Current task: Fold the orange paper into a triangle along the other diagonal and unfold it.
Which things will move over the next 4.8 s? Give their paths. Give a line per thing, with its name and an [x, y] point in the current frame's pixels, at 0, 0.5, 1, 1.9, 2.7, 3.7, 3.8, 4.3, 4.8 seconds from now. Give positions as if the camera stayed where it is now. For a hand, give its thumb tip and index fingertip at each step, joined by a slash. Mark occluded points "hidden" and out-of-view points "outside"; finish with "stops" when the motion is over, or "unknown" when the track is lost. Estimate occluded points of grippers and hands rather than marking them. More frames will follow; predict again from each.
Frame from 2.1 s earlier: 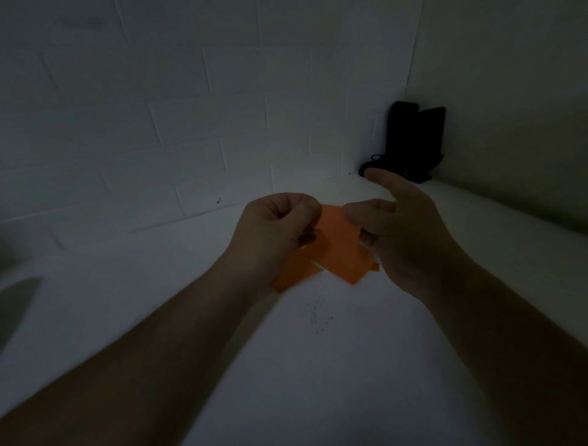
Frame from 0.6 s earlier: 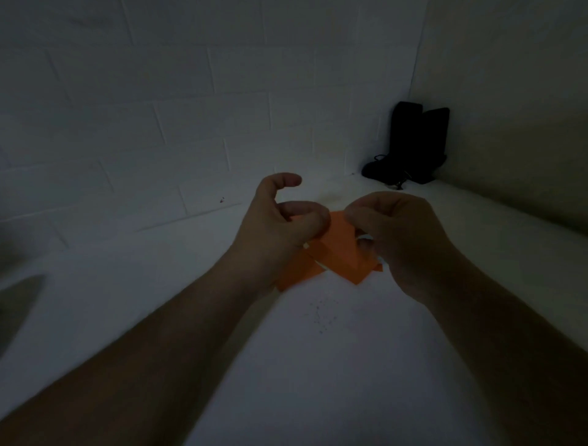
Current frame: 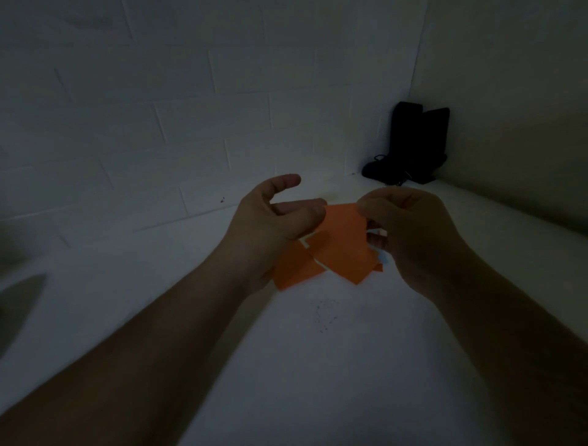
orange paper folded into a triangle: [342, 223] [343, 220] [343, 219] [328, 197] [344, 186] [344, 187] [345, 184] [349, 201] [350, 224]
left hand: [319, 211]/[301, 182] [310, 209]/[299, 182] [305, 209]/[305, 180] [291, 178]/[310, 189] [321, 213]/[316, 191] [327, 220]/[320, 197] [326, 220]/[320, 196] [318, 224]/[325, 200] [328, 217]/[332, 219]
right hand: [360, 206]/[357, 209] [364, 203]/[361, 211] [364, 205]/[362, 212] [353, 201]/[351, 192] [345, 202]/[370, 148] [359, 210]/[356, 171] [358, 210]/[353, 177] [353, 208]/[378, 142] [342, 222]/[343, 201]

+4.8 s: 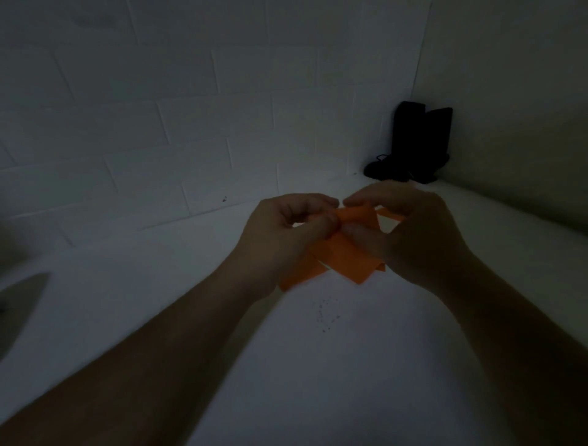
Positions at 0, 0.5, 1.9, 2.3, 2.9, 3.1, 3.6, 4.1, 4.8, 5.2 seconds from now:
orange paper folded into a triangle: [354, 223] [342, 215] [338, 226] [344, 220] [346, 230] [350, 237] [348, 236] [342, 237] [350, 245] [348, 245]
left hand: [331, 216]/[335, 218] [331, 224]/[308, 178] [320, 211]/[328, 213] [315, 213]/[327, 204] [312, 213]/[328, 203] [307, 216]/[327, 216] [324, 211]/[330, 216] [323, 210]/[327, 217] [325, 217]/[334, 228] [324, 215]/[324, 235]
right hand: [345, 221]/[347, 200] [354, 205]/[375, 162] [356, 218]/[346, 206] [363, 205]/[356, 196] [372, 204]/[363, 201] [375, 210]/[365, 214] [360, 209]/[356, 191] [360, 208]/[355, 212] [352, 212]/[351, 221] [356, 214]/[361, 224]

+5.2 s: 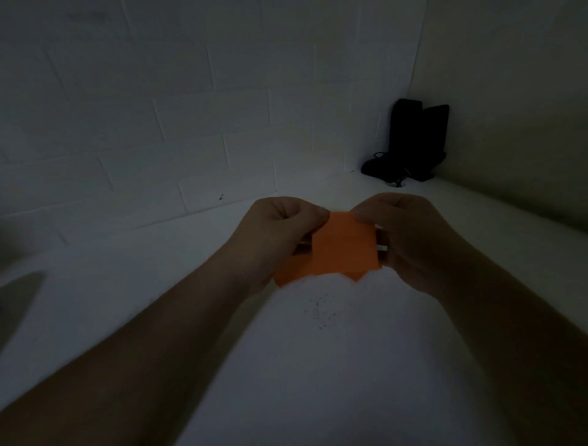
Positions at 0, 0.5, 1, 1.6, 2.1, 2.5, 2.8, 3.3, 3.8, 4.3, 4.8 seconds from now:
orange paper folded into a triangle: [345, 242] [338, 240] [332, 241] [332, 248] [316, 223] [314, 215] [313, 214] [316, 224] [328, 211] [324, 215] [326, 216]
left hand: [320, 212]/[321, 232] [318, 210]/[318, 224] [317, 206]/[314, 222] [312, 211]/[319, 223] [301, 197]/[307, 202] [318, 211]/[319, 196] [316, 215]/[321, 203] [322, 223]/[333, 217] [319, 209]/[325, 184] [309, 203]/[317, 187] [309, 205]/[317, 194]
right hand: [352, 211]/[357, 221] [355, 215]/[352, 220] [357, 221]/[354, 224] [352, 223]/[352, 232] [336, 233]/[332, 209] [336, 233]/[332, 215] [333, 233]/[335, 219] [342, 215]/[341, 213] [354, 209]/[354, 200] [356, 207]/[355, 198] [357, 203]/[357, 181]

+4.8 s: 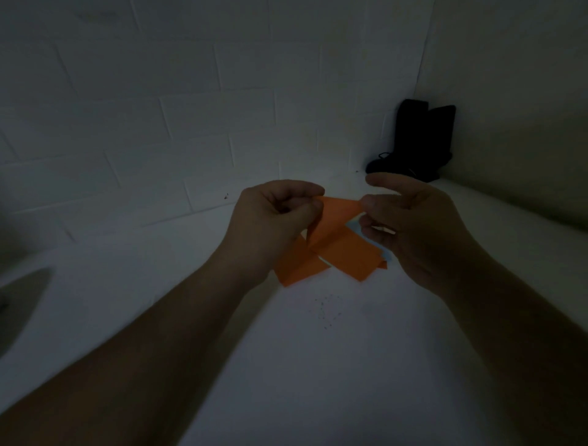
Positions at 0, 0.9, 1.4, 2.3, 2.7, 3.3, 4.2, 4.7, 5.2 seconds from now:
orange paper folded into a triangle: [332, 216] [339, 218] [338, 213] [331, 204] [341, 211] [342, 205] [333, 202] [338, 199] [340, 215]
left hand: [315, 205]/[323, 194] [320, 209]/[324, 200] [319, 212]/[319, 204] [310, 203]/[309, 196] [321, 205]/[320, 188] [336, 228]/[322, 189] [314, 221]/[301, 197] [308, 217]/[299, 191] [308, 225]/[307, 206]
right hand: [363, 203]/[363, 182] [356, 215]/[362, 224] [345, 214]/[343, 221] [333, 240]/[334, 246] [349, 219]/[353, 228] [353, 213]/[362, 218] [363, 212]/[363, 220] [371, 208]/[371, 213] [375, 224]/[372, 209]

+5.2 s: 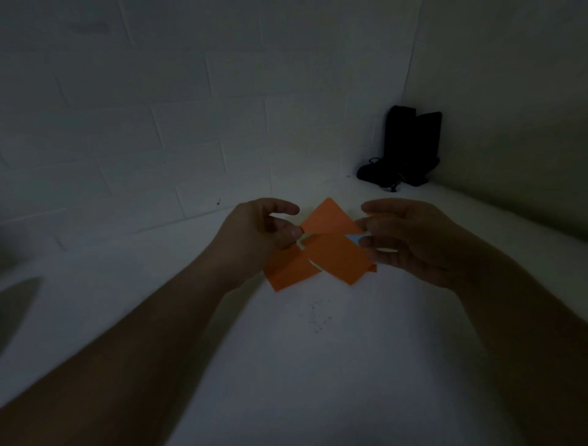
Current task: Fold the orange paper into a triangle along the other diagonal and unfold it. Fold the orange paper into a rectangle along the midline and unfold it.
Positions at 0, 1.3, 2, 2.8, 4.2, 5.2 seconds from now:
orange paper folded into a triangle: [330, 220] [389, 214] hidden hidden hidden hidden
orange rectangular paper sheet: [340, 257] [348, 247] [313, 225] [325, 192] [307, 188] [319, 224]
orange square paper sheet: hidden hidden [351, 218] [294, 284] stops
left hand: [299, 230]/[297, 212] [339, 270]/[328, 221] [311, 223]/[314, 226] [310, 204]/[318, 198] [317, 212]/[325, 209] [328, 219]/[329, 210]
right hand: [364, 228]/[361, 214] [398, 206]/[396, 203] [354, 222]/[345, 225] [344, 211]/[358, 171] [343, 216]/[347, 208] [342, 216]/[347, 211]

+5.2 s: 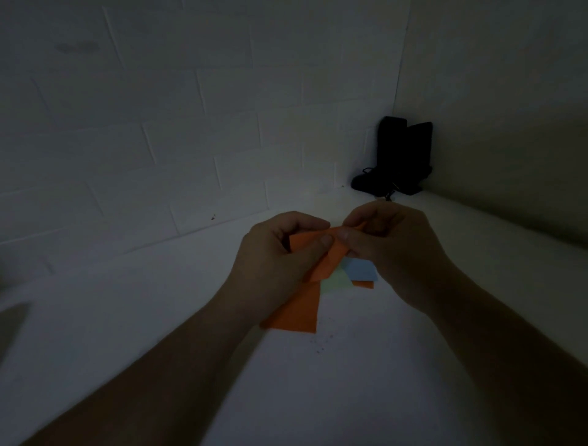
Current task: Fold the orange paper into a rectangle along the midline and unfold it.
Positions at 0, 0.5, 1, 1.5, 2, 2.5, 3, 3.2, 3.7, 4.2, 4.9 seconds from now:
orange rectangular paper sheet: [320, 250] [320, 257] [313, 257] [313, 257] [312, 250] [311, 248] [314, 238] [318, 229] [326, 215] [315, 230] [318, 249]
left hand: [326, 235]/[326, 226] [328, 238]/[327, 230] [322, 249]/[328, 237] [319, 246]/[324, 236] [316, 239]/[321, 226] [317, 238]/[320, 224] [312, 233]/[313, 214] [308, 227]/[312, 215] [309, 222]/[314, 217] [312, 221]/[315, 208] [323, 231]/[320, 223]
right hand: [340, 232]/[345, 227] [339, 231]/[344, 226] [356, 249]/[356, 246] [357, 245]/[356, 236] [340, 235]/[341, 209] [350, 229]/[351, 198] [348, 227]/[350, 195] [342, 227]/[350, 205] [345, 223]/[355, 212] [356, 210]/[353, 208] [348, 221]/[348, 206]

